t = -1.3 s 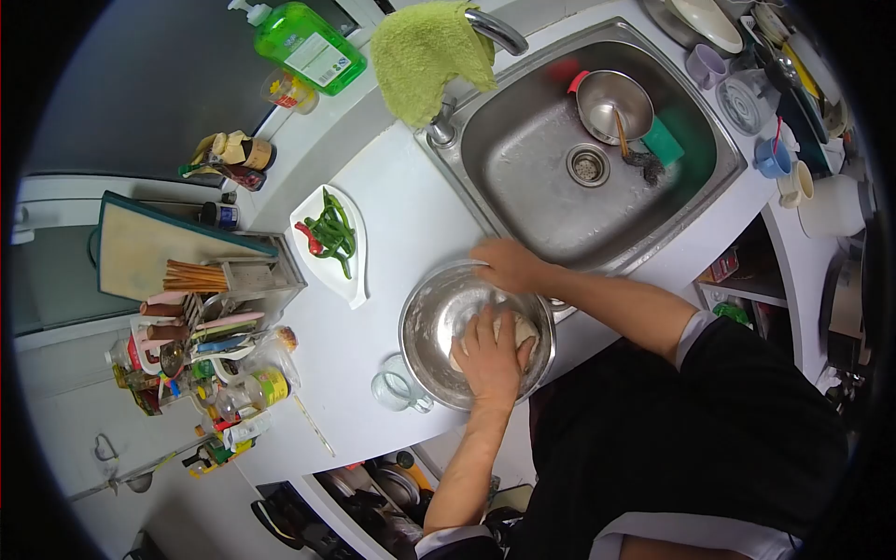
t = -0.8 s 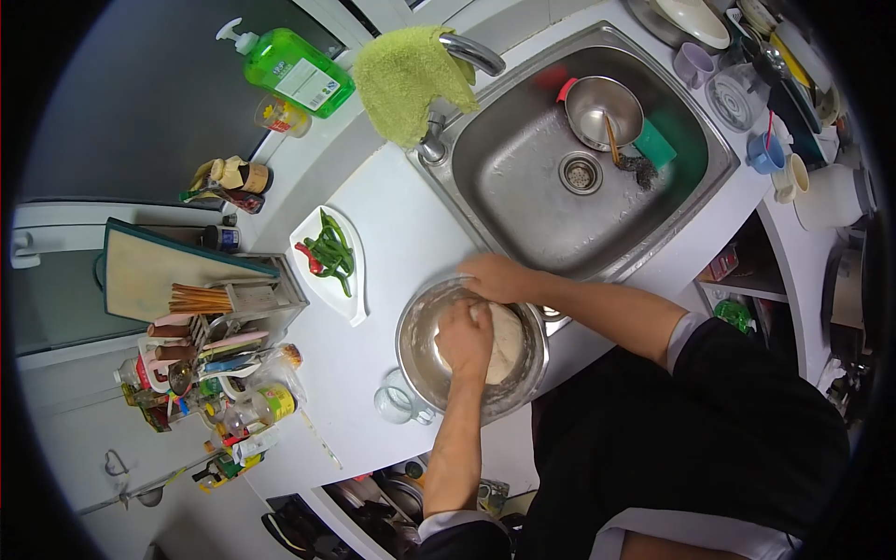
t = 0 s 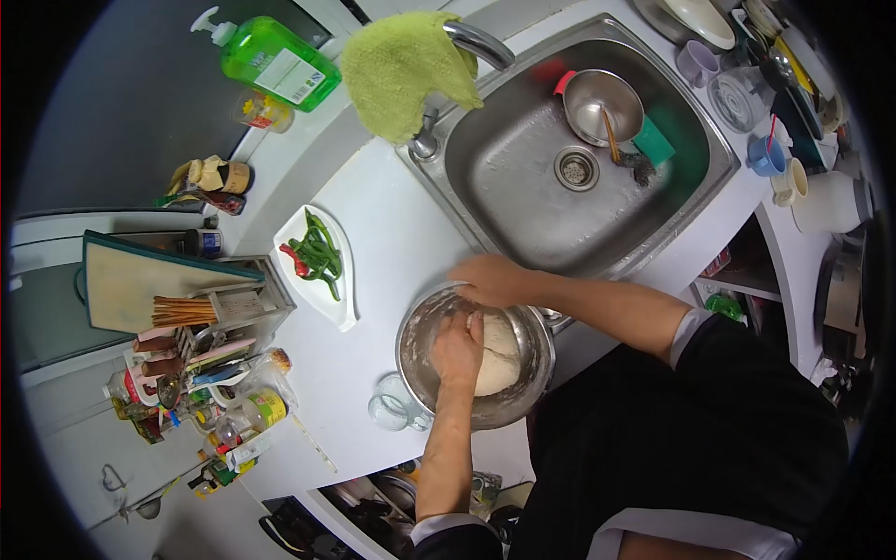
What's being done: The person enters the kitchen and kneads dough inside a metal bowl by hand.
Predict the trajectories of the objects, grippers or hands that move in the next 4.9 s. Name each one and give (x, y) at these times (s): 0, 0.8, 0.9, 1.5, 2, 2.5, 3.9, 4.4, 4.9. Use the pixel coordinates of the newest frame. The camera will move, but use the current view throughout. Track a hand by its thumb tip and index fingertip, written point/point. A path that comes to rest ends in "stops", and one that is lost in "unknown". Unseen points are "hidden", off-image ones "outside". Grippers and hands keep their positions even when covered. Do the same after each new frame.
ball of dough: (493, 351) (463, 362) (466, 357) (476, 361) (462, 408) stops
large metal mixing bowl: (475, 356) (462, 334) (463, 333) (464, 341) (466, 352) stops
left hand: (480, 315)/(470, 315) (501, 388)/(440, 338) (501, 383)/(446, 333) (497, 367)/(450, 341) (389, 423)/(402, 374) (408, 409)/(430, 355) (430, 393)/(449, 348) (423, 380)/(445, 345) (408, 380)/(431, 349)
right hand: (464, 291)/(462, 285) (467, 272)/(468, 266) (468, 270)/(471, 265) (470, 280)/(469, 272) (461, 380)/(433, 356) (459, 362)/(466, 372) (458, 392)/(430, 367) (430, 401)/(398, 364) (422, 411)/(389, 369)

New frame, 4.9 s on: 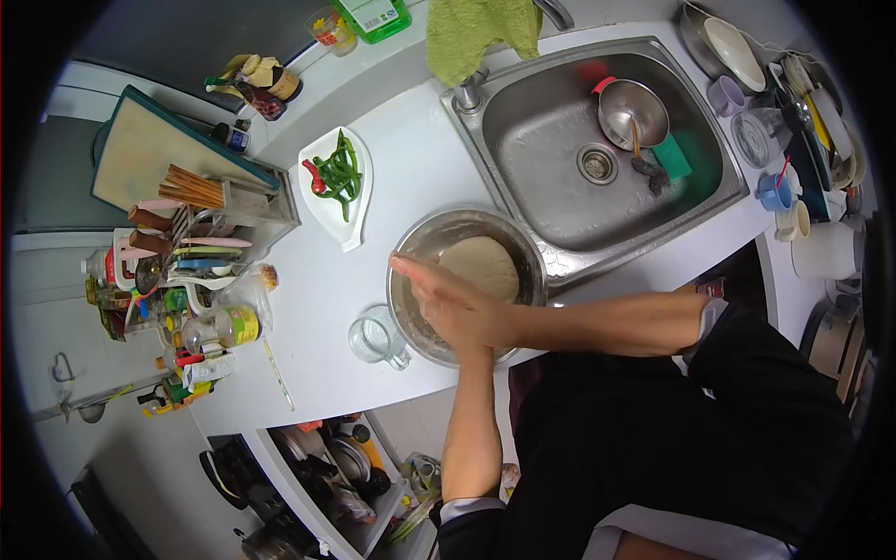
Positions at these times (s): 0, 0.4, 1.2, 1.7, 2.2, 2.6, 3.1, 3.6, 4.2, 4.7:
ball of dough: (480, 270) (480, 270) (480, 270) (480, 270) (458, 286) (442, 303) (411, 313) (445, 325) (428, 317) (436, 366)
large metal mixing bowl: (466, 286) (466, 286) (466, 286) (466, 286) (467, 287) (471, 283) (473, 277) (477, 284) (486, 285) (479, 280)
left hand: (410, 282)/(436, 268) (408, 282)/(436, 251) (374, 288)/(410, 244) (380, 293)/(419, 249) (444, 356)/(412, 356) (448, 343)/(426, 335) (447, 346)/(430, 339) (430, 342)/(429, 332) stops
right hand: (418, 314)/(394, 265) (432, 301)/(405, 258) (421, 281)/(404, 258) (438, 282)/(432, 266) (454, 316)/(428, 272) (468, 324)/(428, 286) (457, 284)/(417, 258) (440, 288)/(440, 278) (440, 282)/(443, 271) (435, 322)/(443, 303)

